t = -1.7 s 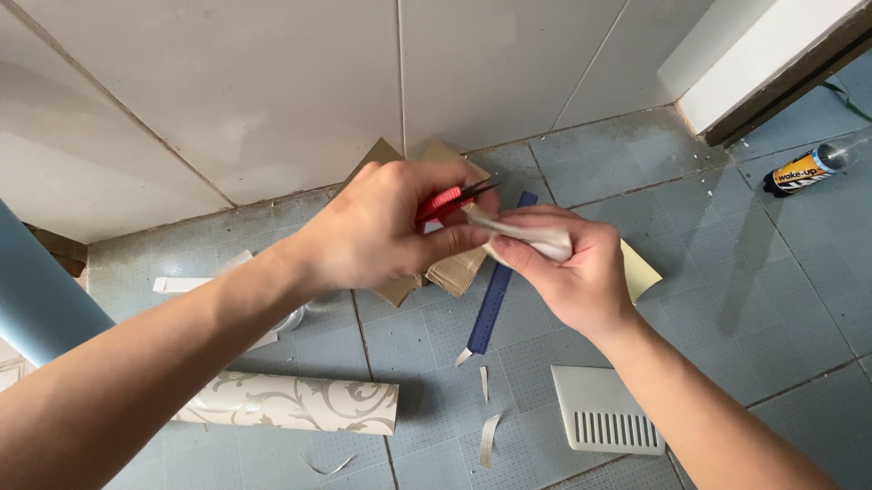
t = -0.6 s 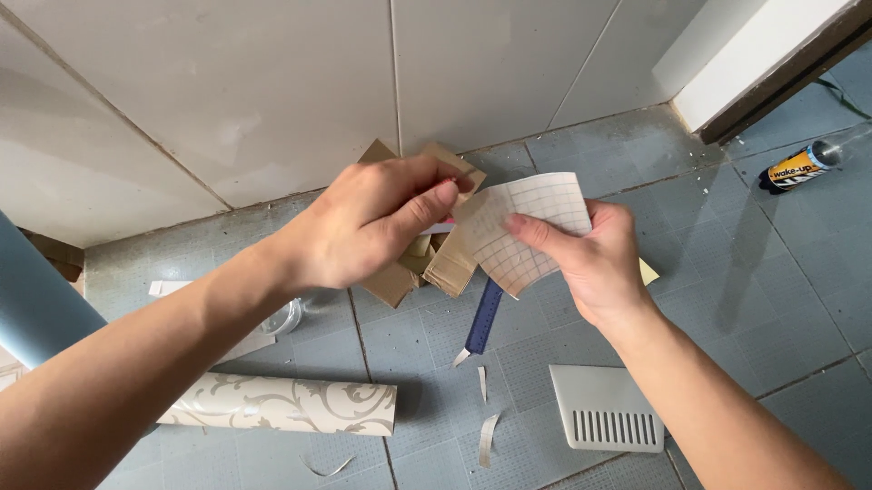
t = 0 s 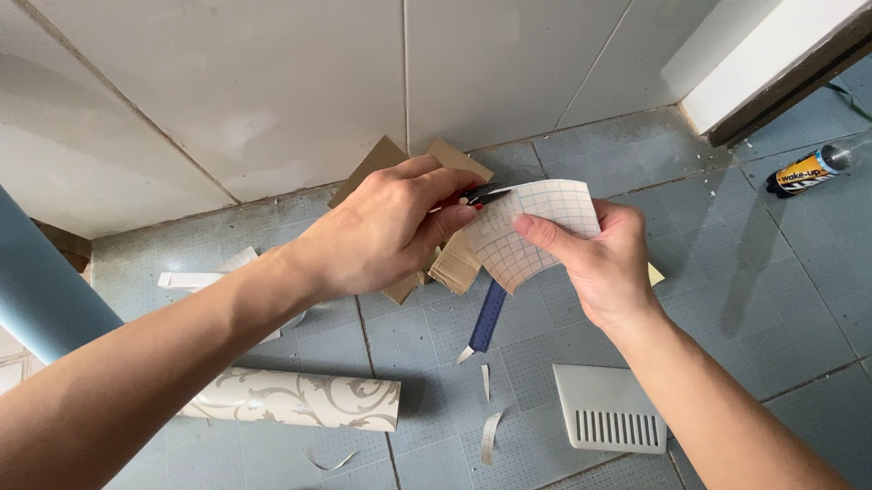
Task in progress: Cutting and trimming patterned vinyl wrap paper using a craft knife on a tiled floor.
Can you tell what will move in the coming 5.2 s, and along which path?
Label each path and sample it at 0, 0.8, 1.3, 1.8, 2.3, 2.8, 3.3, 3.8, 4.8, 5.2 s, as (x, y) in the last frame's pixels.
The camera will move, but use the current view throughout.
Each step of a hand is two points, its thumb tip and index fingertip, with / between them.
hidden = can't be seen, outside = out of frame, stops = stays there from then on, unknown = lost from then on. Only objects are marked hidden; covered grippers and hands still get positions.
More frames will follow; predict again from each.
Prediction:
red-handled thread snips: (463, 199) (472, 195) (474, 190) (441, 178) (451, 209) (451, 161) (464, 214) (463, 216) (472, 209) (473, 211)
patterned vinyl piece with grid backing: (529, 231) (532, 227) (531, 227) (532, 222) (482, 297) (502, 255) (512, 246) stops
left hand: (469, 207)/(479, 187) (474, 201)/(485, 177) (475, 197)/(485, 175) (484, 197)/(466, 192) (490, 221)/(485, 228) (461, 175)/(492, 170) (468, 227)/(489, 192) (473, 229)/(490, 199) (478, 220)/(493, 196) (480, 219)/(494, 198)
right hand: (519, 222)/(528, 214) (524, 221)/(535, 213) (524, 220)/(533, 210) (531, 210)/(532, 198) (560, 263)/(473, 234) (513, 256)/(507, 241) (523, 242)/(527, 220) (520, 243)/(529, 224) stops

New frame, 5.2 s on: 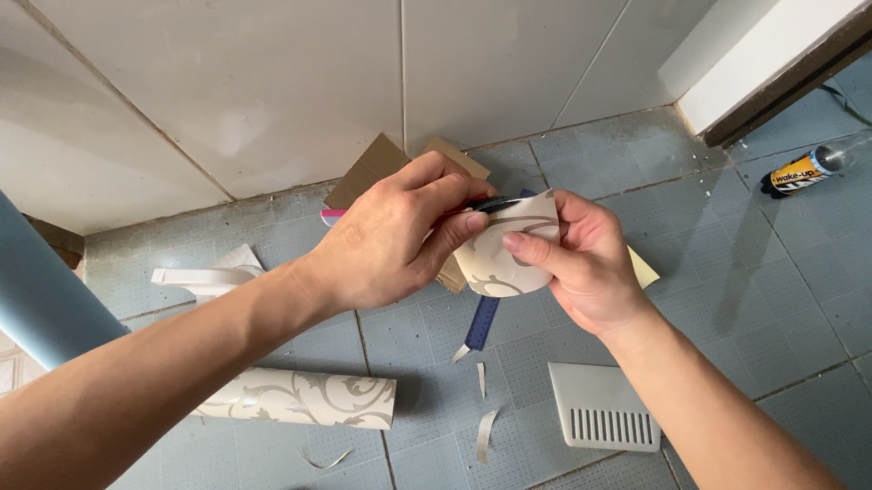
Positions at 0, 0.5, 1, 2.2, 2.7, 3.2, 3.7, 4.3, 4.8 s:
red-handled thread snips: (470, 208) (470, 207) (470, 209) (429, 199) (415, 190) (409, 180) (406, 190) (436, 199) (417, 204)
patterned vinyl piece with grid backing: (505, 245) (505, 245) (504, 246) (504, 243) (494, 234) (493, 225) (518, 234) (472, 270) (518, 243)
left hand: (476, 217)/(491, 195) (479, 217)/(492, 193) (479, 217)/(490, 200) (463, 229)/(437, 231) (442, 215)/(430, 214) (434, 208)/(424, 212) (451, 209)/(451, 204) (480, 200)/(495, 200) (456, 227)/(453, 237)
right hand: (512, 241)/(520, 222) (509, 242)/(517, 223) (508, 241)/(518, 226) (521, 220)/(524, 212) (529, 213)/(535, 202) (536, 208)/(545, 195) (598, 173)/(534, 205) (473, 270)/(471, 251) (534, 215)/(533, 214)

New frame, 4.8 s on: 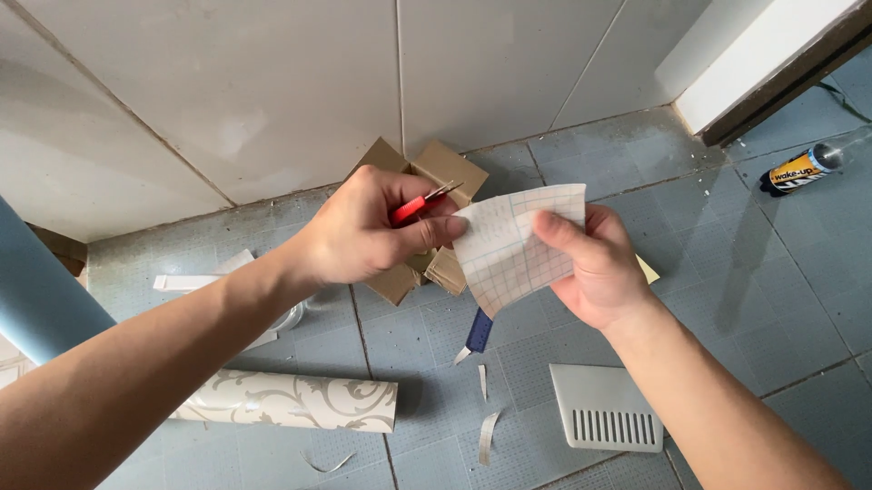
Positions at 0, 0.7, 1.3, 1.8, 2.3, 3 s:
red-handled thread snips: (416, 207) (430, 211) (431, 205) (516, 155) (548, 217) (578, 238)
patterned vinyl piece with grid backing: (516, 245) (517, 297) (507, 241) (616, 164) (695, 172) (666, 193)
left hand: (454, 229)/(451, 239) (479, 224)/(468, 240) (466, 231)/(429, 247) (560, 171)/(552, 187) (547, 195)/(576, 204) (584, 236)/(597, 240)
right hand: (532, 217)/(531, 215) (567, 249)/(453, 221) (506, 226)/(512, 218) (578, 190)/(606, 147) (663, 202)/(710, 142) (641, 223)/(679, 167)

